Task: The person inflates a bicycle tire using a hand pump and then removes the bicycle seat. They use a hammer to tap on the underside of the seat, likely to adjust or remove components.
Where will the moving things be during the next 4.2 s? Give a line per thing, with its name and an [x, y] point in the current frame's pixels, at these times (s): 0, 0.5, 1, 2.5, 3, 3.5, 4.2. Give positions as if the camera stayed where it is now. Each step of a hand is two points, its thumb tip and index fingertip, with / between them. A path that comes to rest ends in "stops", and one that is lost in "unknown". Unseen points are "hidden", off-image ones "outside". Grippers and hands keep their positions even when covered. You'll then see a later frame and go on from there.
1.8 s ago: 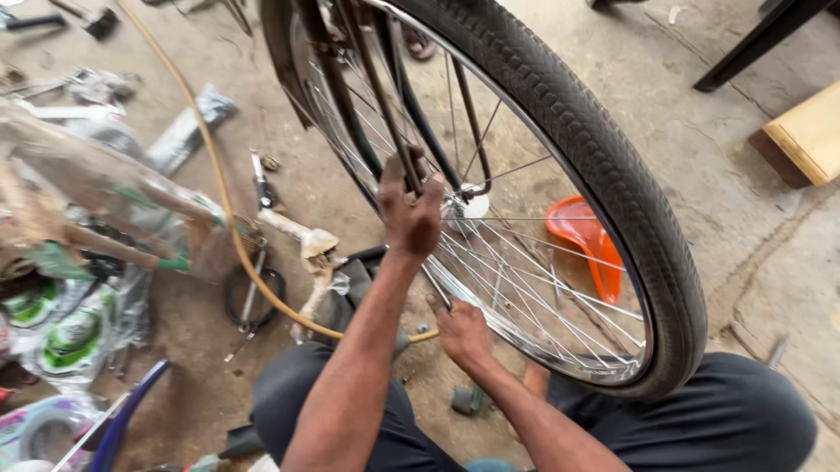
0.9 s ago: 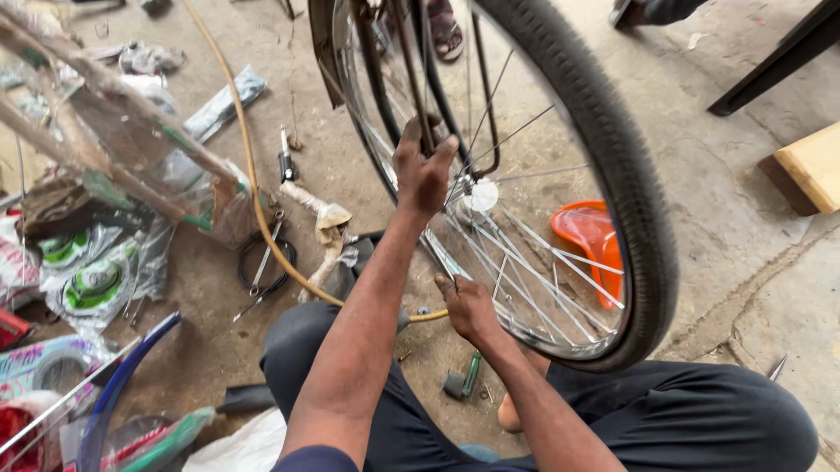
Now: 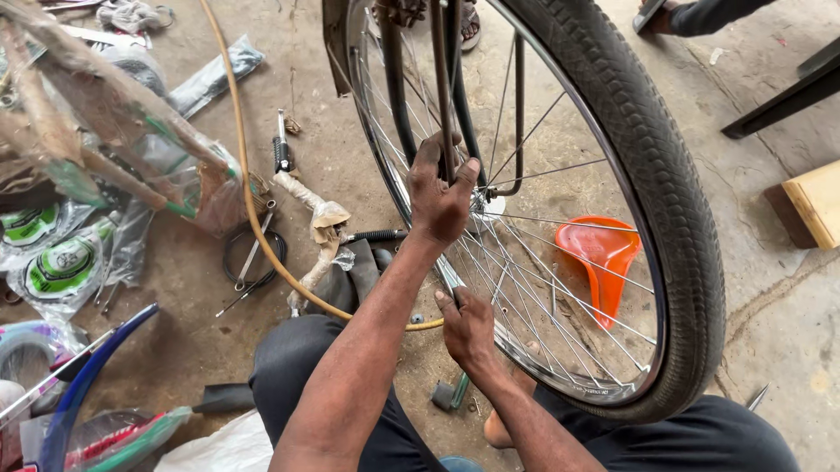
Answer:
black bicycle: [488, 184] [487, 188] [489, 194] [436, 190] [470, 193] [475, 183] [417, 196]
bent metal tire lever: [454, 296] [439, 285] [763, 387] [696, 421] stops
left hand: [474, 160]/[460, 137] [471, 160]/[460, 144] [472, 170]/[451, 159] [465, 261]/[477, 239] [460, 247]/[467, 245] [463, 250]/[464, 248] [427, 235]/[440, 239]
right hand: [440, 292]/[450, 314] [432, 289]/[441, 279] [708, 430]/[722, 407] [476, 229]/[473, 221] [481, 291]/[478, 288] [488, 267]/[483, 265] [477, 240]/[477, 245]

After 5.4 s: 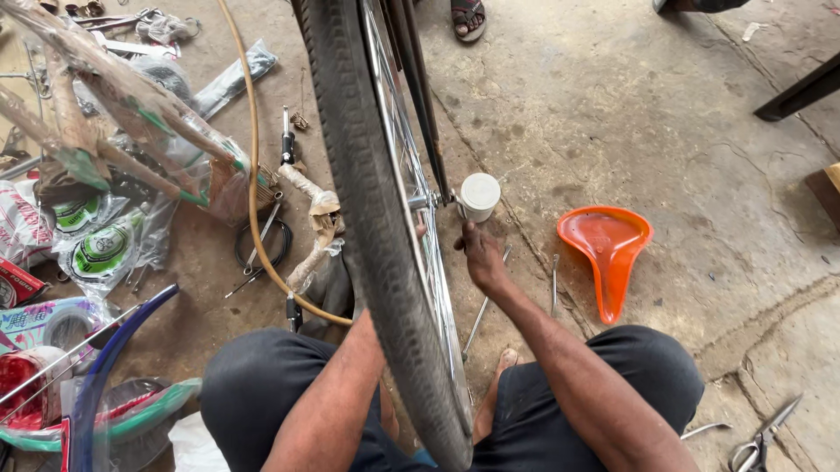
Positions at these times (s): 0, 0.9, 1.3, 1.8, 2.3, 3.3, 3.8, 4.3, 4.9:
black bicycle: [387, 197] [351, 203] [363, 200] [362, 203] [364, 212] [358, 212] [356, 205] [372, 201] [380, 192]
yellow air hose with brass nozzle: [255, 229] [255, 229] [255, 229] [255, 229] [255, 229] [255, 229] [255, 229] [282, 281] [281, 279]
long steel ring spanner: [462, 215] [452, 221] [483, 233] [446, 247] stops
left hand: [405, 220]/[411, 229] [405, 234]/[405, 245] [414, 280]/[426, 284] [428, 292]/[448, 308] [343, 250]/[371, 239] [405, 327]/[405, 310] [412, 336]/[405, 318] [431, 332]/[426, 310] [426, 348]/[426, 325]
right hand: [472, 220]/[455, 248] [461, 227]/[450, 263] [466, 237]/[468, 249] [448, 261]/[433, 238] [430, 278]/[416, 266] [450, 287]/[446, 280] [465, 287]/[459, 280] [438, 291]/[439, 324] [438, 297]/[442, 294]

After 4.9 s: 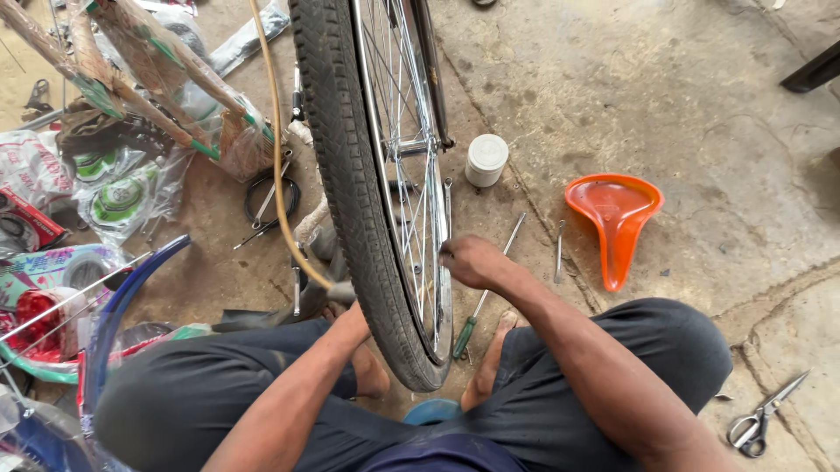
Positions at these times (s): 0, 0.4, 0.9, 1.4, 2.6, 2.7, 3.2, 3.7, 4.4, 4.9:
black bicycle: [387, 151] [381, 152] [357, 148] [353, 144] [321, 140] [347, 143] [370, 142] [355, 145] [384, 157] [380, 126]
yellow air hose with brass nozzle: [286, 229] [304, 240] [305, 276] [302, 278] [306, 280] [308, 284] [326, 279] [332, 286] [335, 293] [331, 293]
left hand: [426, 304]/[428, 284] [424, 401]/[418, 381] [399, 282]/[403, 304] [392, 283]/[364, 267] [161, 223]/[201, 198] [170, 265]/[225, 249] [261, 279]/[305, 264] [263, 283]/[308, 264] [312, 308]/[312, 294] [277, 291]/[302, 278]
right hand: [440, 258]/[445, 257] [427, 270]/[429, 277] [425, 282]/[415, 271] [394, 307]/[383, 299] [375, 276]/[376, 285] [368, 284]/[373, 290] [337, 285]/[349, 293] [348, 290]/[356, 306] [349, 298]/[359, 320] [344, 307]/[358, 306]

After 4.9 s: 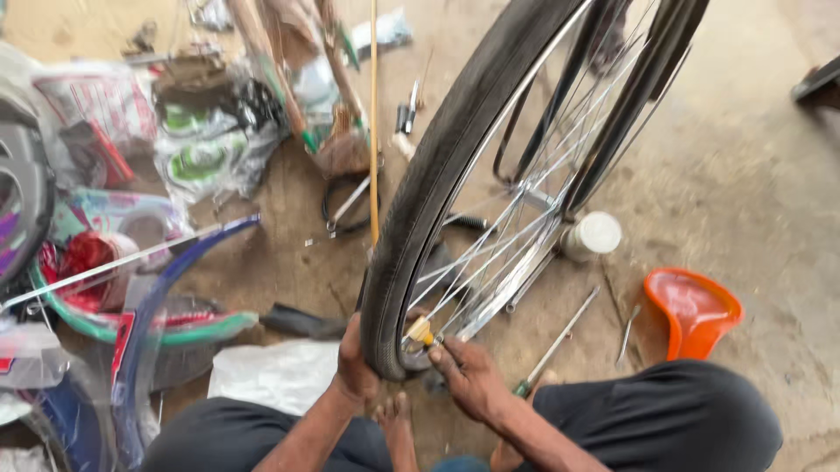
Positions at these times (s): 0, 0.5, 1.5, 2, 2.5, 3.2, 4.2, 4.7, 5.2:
black bicycle: [525, 184] [523, 181] [510, 198] [508, 199] [505, 202] [510, 176] [537, 178] [644, 186] [491, 164]
yellow air hose with brass nozzle: [420, 333] [422, 346] [449, 367] [453, 367] [446, 363] [458, 366] [450, 325] [429, 275] [455, 288]
left hand: [372, 320]/[396, 311] [361, 310]/[409, 310] [382, 314]/[421, 312] [382, 317]/[421, 318] [380, 318]/[421, 316] [374, 312]/[420, 310] [460, 332]/[504, 329] [714, 397]/[720, 393] [395, 331]/[450, 331]
right hand: [432, 353]/[437, 351] [430, 344]/[436, 355] [454, 331]/[438, 354] [456, 332]/[437, 356] [450, 336]/[437, 356] [441, 348]/[434, 347] [602, 331]/[575, 329] [597, 378]/[602, 376] [518, 312]/[514, 311]

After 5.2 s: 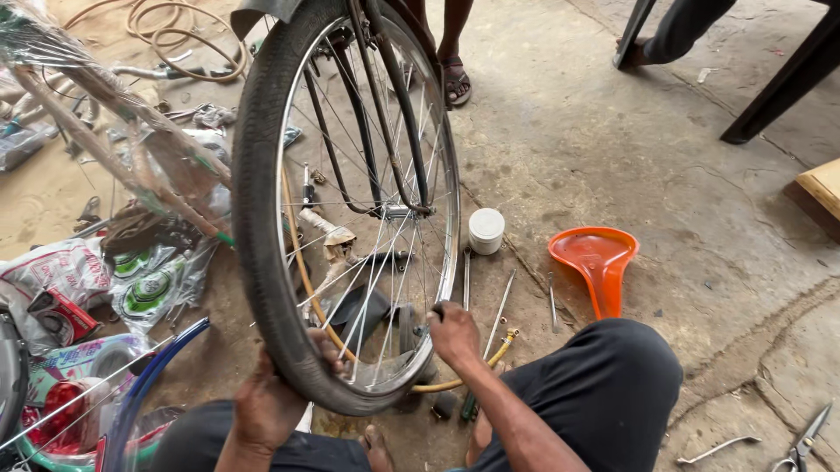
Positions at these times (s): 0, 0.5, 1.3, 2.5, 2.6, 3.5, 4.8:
black bicycle: [367, 203] [364, 193] [460, 192] [484, 182] [479, 170] [495, 173] [495, 173]
orange plastic bicycle seat: [595, 260] [595, 260] [595, 260] [595, 260] [595, 260] [595, 260] [491, 355]
long steel ring spanner: [466, 279] [466, 279] [466, 279] [466, 279] [466, 279] [509, 315] [501, 291]
left hand: [263, 344]/[324, 334] [249, 343]/[288, 320] [524, 249]/[518, 230] [479, 311]/[471, 296] [470, 313]/[464, 300] [500, 330]/[485, 317] [482, 312]/[476, 301]
right hand: [430, 312]/[432, 314] [384, 337]/[381, 329] [549, 295]/[564, 266] [683, 228]/[680, 213] [677, 230]/[695, 216] [546, 312]/[549, 293] [496, 305]/[492, 308]

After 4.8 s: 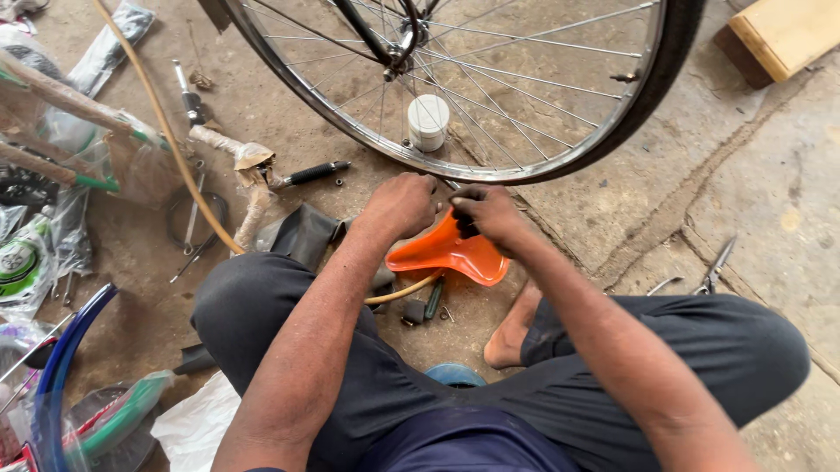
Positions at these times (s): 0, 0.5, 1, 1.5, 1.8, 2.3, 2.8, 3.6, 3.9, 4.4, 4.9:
black bicycle: [446, 52] [446, 52] [423, 28] [425, 49] [438, 63] outside outside outside outside outside outside
long steel ring spanner: [446, 185] [470, 187] [493, 188] hidden hidden hidden hidden hidden hidden hidden hidden
left hand: [437, 209]/[428, 198] [511, 223]/[501, 207] [494, 226]/[489, 213] [480, 209]/[472, 193] [472, 212]/[462, 195] outside outside [448, 33]/[437, 37] outside outside outside
right hand: [451, 199]/[446, 203] [589, 180]/[596, 149] [672, 19]/outside [606, 80]/[652, 50] [625, 95]/[662, 70] outside [529, 30]/outside [391, 61]/[428, 33] outside outside unknown

